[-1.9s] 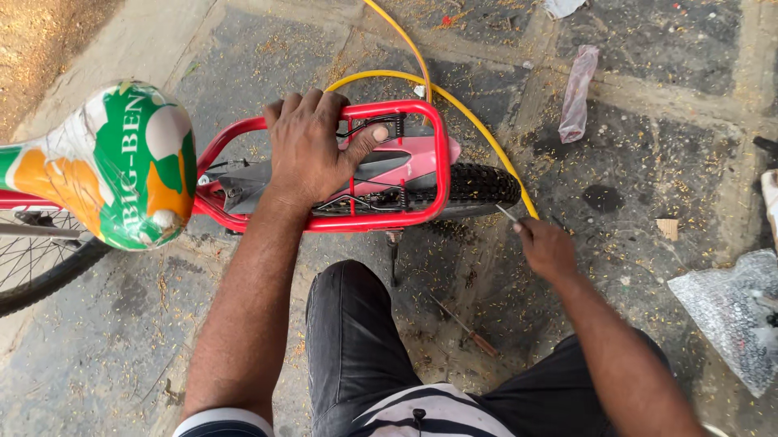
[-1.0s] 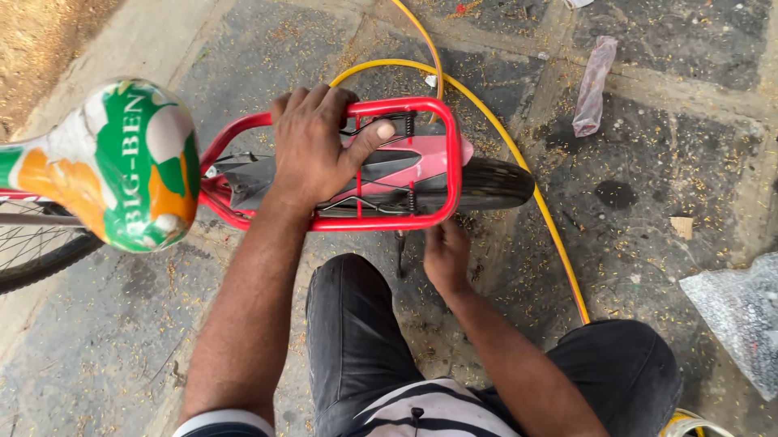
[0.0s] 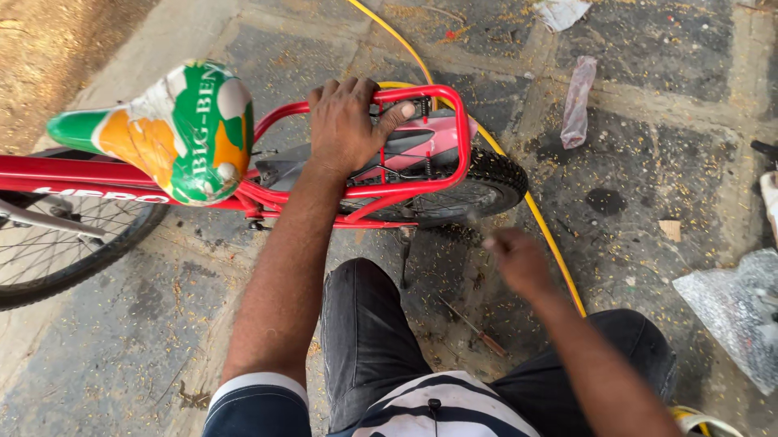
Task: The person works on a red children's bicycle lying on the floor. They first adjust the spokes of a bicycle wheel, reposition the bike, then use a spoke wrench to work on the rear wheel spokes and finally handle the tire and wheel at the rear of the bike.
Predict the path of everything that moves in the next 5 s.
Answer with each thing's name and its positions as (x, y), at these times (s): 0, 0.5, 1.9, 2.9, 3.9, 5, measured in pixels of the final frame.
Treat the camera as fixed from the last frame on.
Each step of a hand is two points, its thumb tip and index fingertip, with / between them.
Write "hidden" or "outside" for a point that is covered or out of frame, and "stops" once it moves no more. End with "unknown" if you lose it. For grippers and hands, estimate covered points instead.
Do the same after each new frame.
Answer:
red children's bicycle: (270, 182) (269, 186) (266, 185) (276, 182) (283, 172) (279, 175)
thin metal prying tool: (481, 231) (504, 184) (499, 214) (518, 208) (515, 195) (452, 247)
left hand: (413, 111)/(374, 96) (415, 119)/(373, 101) (412, 126)/(371, 103) (406, 113)/(370, 100) (406, 125)/(367, 108) (414, 121)/(375, 104)
right hand: (482, 243)/(488, 239) (516, 193)/(527, 191) (493, 211)/(488, 220) (521, 219)/(527, 220) (515, 207)/(525, 204) (440, 245)/(442, 256)

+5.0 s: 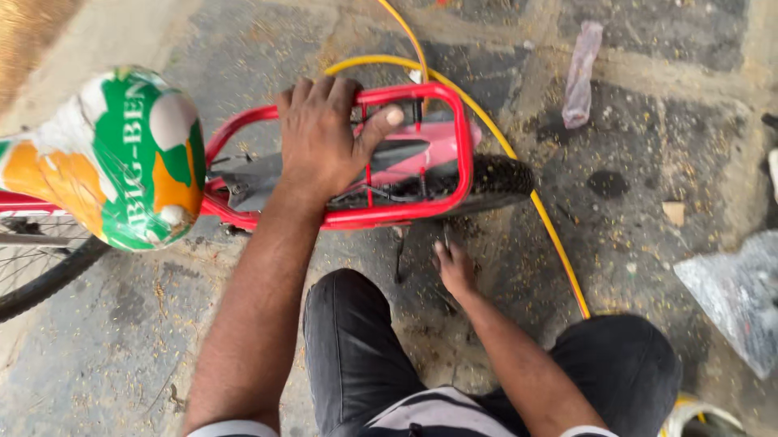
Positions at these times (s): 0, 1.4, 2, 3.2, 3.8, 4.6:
red children's bicycle: (243, 188) (258, 179) (248, 180) (234, 204) (228, 196) (237, 187)
thin metal prying tool: (446, 243) (449, 361) stops
black rubber inner tube: hidden (417, 233) hidden (430, 217) (408, 218) (436, 212)
left hand: (400, 117)/(354, 96) (454, 245)/(452, 236) (429, 193)/(450, 182) (368, 134)/(316, 92) (363, 130)/(316, 94) (372, 117)/(324, 79)
right hand: (433, 238)/(435, 249) (490, 211)/(527, 181) (487, 220)/(529, 183) (481, 179)/(472, 170) (427, 228)/(435, 220) (439, 219)/(455, 210)

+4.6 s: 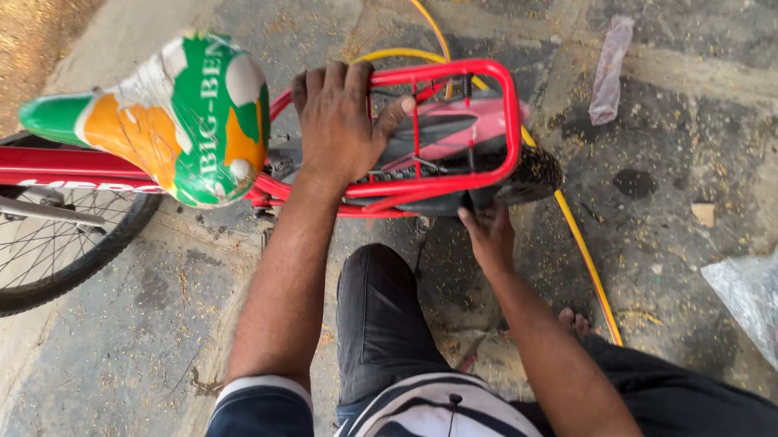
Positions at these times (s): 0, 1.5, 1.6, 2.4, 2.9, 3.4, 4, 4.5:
red children's bicycle: (280, 170) (244, 195) (246, 190) (286, 170) (296, 155) (303, 146) (300, 153) (294, 166)
black rubber inner tube: (462, 204) hidden hidden hidden (477, 238) (451, 293) (458, 259) (470, 231)
left hand: (414, 103)/(366, 65) (387, 142)/(334, 101) (387, 140)/(336, 100) (391, 135)/(343, 98) (420, 122)/(371, 83) (426, 115)/(379, 78) (430, 107)/(387, 69) (431, 111)/(385, 70)
right hand: (466, 210)/(481, 203) (504, 190)/(542, 177) (506, 190)/(540, 180) (420, 185)/(420, 183) (455, 235)/(467, 225) (439, 306)/(451, 309) (455, 283)/(463, 289) (486, 210)/(492, 194)

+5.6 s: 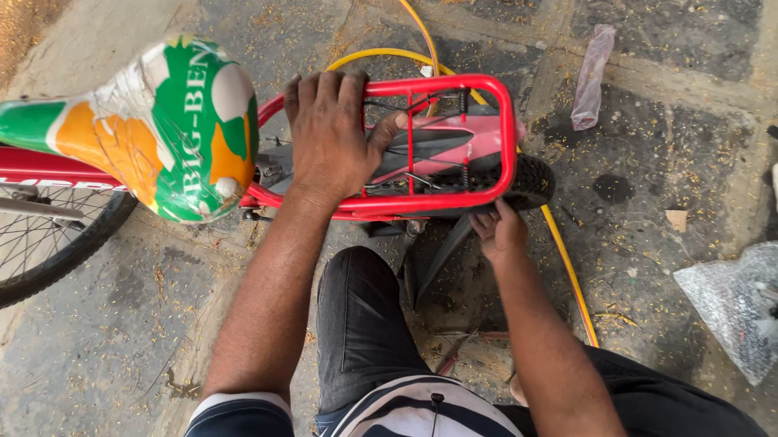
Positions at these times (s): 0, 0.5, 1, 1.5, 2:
red children's bicycle: (274, 176) (276, 175) (278, 175) (264, 174) (254, 174)
black rubber inner tube: (447, 245) (475, 241) (488, 241) (475, 243) (466, 239)
left hand: (405, 118)/(359, 73) (409, 143)/(390, 114) (486, 209)/(484, 185) (506, 186)/(503, 161) (503, 190)/(498, 171)
right hand: (502, 194)/(494, 193) (510, 229)/(519, 222) (502, 232)/(507, 220) (508, 293)/(515, 260) (546, 286)/(547, 234)

